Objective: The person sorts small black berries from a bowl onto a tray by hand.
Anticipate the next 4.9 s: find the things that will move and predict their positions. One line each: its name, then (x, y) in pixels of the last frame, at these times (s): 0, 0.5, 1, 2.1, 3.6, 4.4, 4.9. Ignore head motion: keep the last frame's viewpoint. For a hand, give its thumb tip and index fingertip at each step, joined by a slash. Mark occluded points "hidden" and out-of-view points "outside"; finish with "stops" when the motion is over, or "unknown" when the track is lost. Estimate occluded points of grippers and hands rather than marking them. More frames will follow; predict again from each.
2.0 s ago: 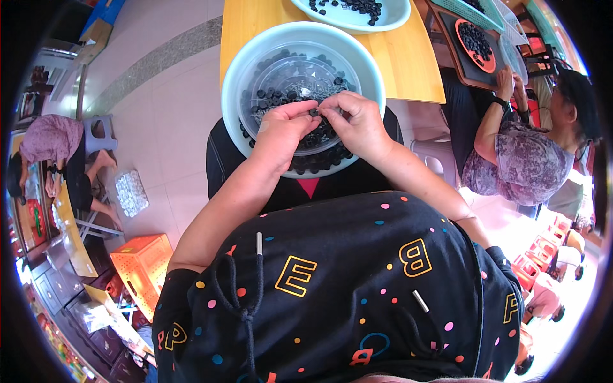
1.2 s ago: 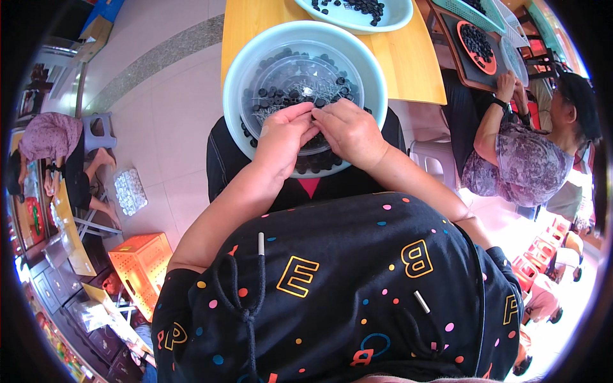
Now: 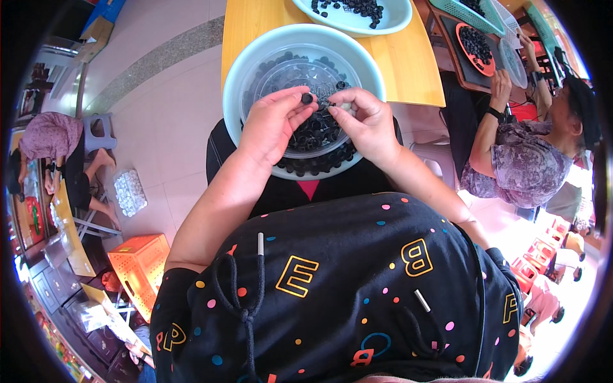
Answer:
small black round cap: (306, 99) (320, 108) (323, 108) (324, 108) (323, 108) hidden hidden
left hand: (299, 92)/(310, 87) (314, 101)/(325, 96) (315, 101)/(325, 97) (315, 103)/(332, 101) (300, 106)/(314, 96) (288, 97)/(286, 90) (277, 85)/(281, 80)
right hand: (336, 109)/(334, 99) (331, 113)/(331, 102) (330, 116)/(338, 107) (325, 117)/(320, 103) (327, 116)/(325, 98) (322, 87)/(318, 84) (314, 89)/(309, 87)

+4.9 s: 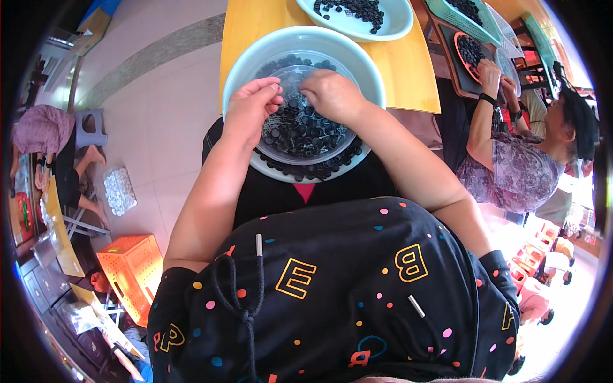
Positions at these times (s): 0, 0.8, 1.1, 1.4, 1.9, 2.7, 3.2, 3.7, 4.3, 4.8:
small black plastic piece: hidden (298, 95) (311, 104) (313, 108) (316, 117) (322, 116) (336, 102) (330, 105) stops
small black round cap: hidden hidden hidden hidden hidden hidden (292, 99) (315, 100) (320, 103) (321, 103)
left hand: (279, 85)/(283, 80) (294, 93)/(299, 87) (316, 107)/(314, 90) (315, 112)/(315, 95) (319, 121)/(318, 106) (297, 110)/(299, 104) (299, 100)/(296, 89) (307, 98)/(317, 90) (315, 103)/(321, 92) (316, 105)/(321, 93)
right hand: (315, 91)/(310, 88) (321, 94)/(322, 93) (327, 102)/(326, 99) (328, 105)/(329, 105) (329, 114)/(327, 113) (326, 120)/(323, 109) (337, 104)/(337, 96) (335, 109)/(334, 100) stops

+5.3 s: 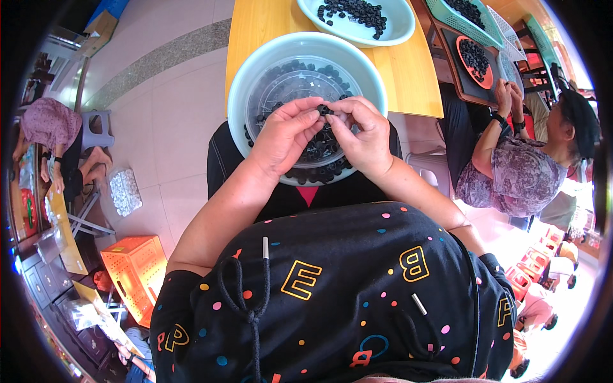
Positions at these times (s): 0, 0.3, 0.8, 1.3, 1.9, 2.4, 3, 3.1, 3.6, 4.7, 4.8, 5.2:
left hand: (316, 109)/(323, 98) (315, 107)/(322, 99) (313, 105)/(323, 99) (315, 105)/(325, 99) (316, 107)/(328, 101) (319, 109)/(330, 103) (318, 117)/(325, 108) (319, 119)/(325, 109) (284, 98)/(282, 82) (276, 87)/(280, 85) (271, 85)/(276, 84) (298, 109)/(295, 102)
right hand: (335, 115)/(335, 104) (333, 116)/(336, 107) (332, 117)/(335, 108) (335, 117)/(339, 109) (329, 118)/(330, 101) (332, 112)/(324, 103) (325, 114)/(317, 113) (323, 115)/(316, 114) (371, 28)/(366, 30) (332, 102)/(337, 100) stops

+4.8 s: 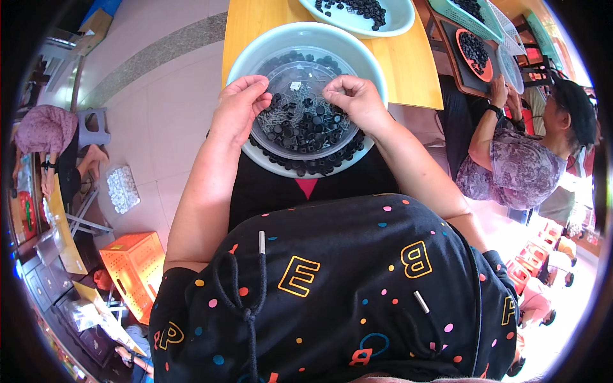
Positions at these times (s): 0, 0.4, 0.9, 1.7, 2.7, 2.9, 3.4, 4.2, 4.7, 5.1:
small black plastic piece: hidden (286, 102) (296, 103) (314, 105) (315, 104) (321, 105) (331, 96) (325, 98) stops
small black round cap: hidden hidden hidden hidden (305, 123) (308, 124) (303, 109) (317, 98) stops
left hand: (266, 79)/(271, 77) (294, 102)/(291, 95) (295, 91)/(297, 94) (312, 102)/(319, 95) (308, 101)/(320, 94) (311, 106)/(323, 96) (307, 110)/(315, 97) (315, 99)/(322, 85) (311, 98)/(322, 88) (307, 98)/(318, 87)
right hand: (327, 95)/(331, 96) (329, 95)/(329, 95) (333, 92)/(333, 91) (328, 105)/(326, 102) (323, 109)/(320, 96) (326, 107)/(323, 92) (331, 100)/(329, 89) stops

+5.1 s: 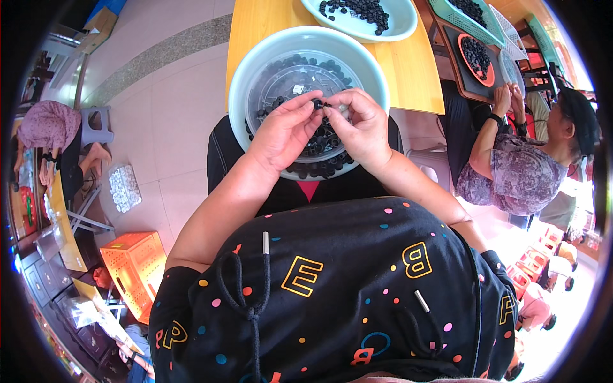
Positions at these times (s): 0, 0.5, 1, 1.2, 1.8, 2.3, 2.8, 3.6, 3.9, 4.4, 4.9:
small black plastic piece: (327, 104) (325, 105) (322, 102) (321, 101) (323, 103) (318, 110) (314, 117) hidden hidden hidden hidden
small black round cap: (317, 103) (321, 103) (320, 102) (320, 101) (322, 102) (318, 110) (314, 116) hidden hidden hidden hidden
small black plastic piece: hidden hidden hidden hidden hidden hidden hidden hidden hidden (292, 97) (313, 105)
left hand: (311, 102)/(322, 92) (316, 102)/(325, 91) (317, 104)/(325, 91) (318, 104)/(327, 90) (321, 104)/(329, 93) (317, 111)/(324, 103) (313, 120)/(318, 103) (285, 100)/(282, 95) (285, 102)/(284, 98) (289, 92)/(294, 88) (309, 100)/(316, 95)
right hand: (332, 108)/(333, 99) (330, 110)/(336, 103) (328, 106)/(333, 94) (329, 105)/(329, 92) (332, 104)/(326, 91) (325, 112)/(317, 108) (319, 116)/(311, 114) (326, 89)/(323, 89) (322, 95)/(320, 93) (325, 93)/(323, 88) (324, 100)/(320, 95)

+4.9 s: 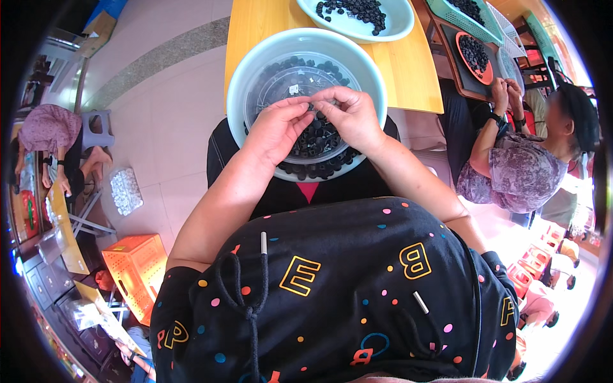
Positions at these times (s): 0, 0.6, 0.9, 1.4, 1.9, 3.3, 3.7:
small black plastic piece: (310, 106) (309, 107) (310, 110) (313, 114) (335, 95) (317, 111) (317, 111)
small black round cap: hidden hidden hidden hidden (269, 108) (309, 108) (312, 109)
left hand: (306, 101)/(313, 96) (304, 101)/(311, 98) (305, 101)/(314, 98) (305, 106)/(312, 105) (267, 106)/(268, 96) (303, 109)/(310, 97) (304, 108)/(314, 96)
right hand: (321, 102)/(316, 97) (324, 102)/(323, 101) (322, 107)/(320, 104) (319, 117)/(316, 104) (333, 98)/(336, 90) (321, 116)/(324, 105) (319, 118)/(326, 107)

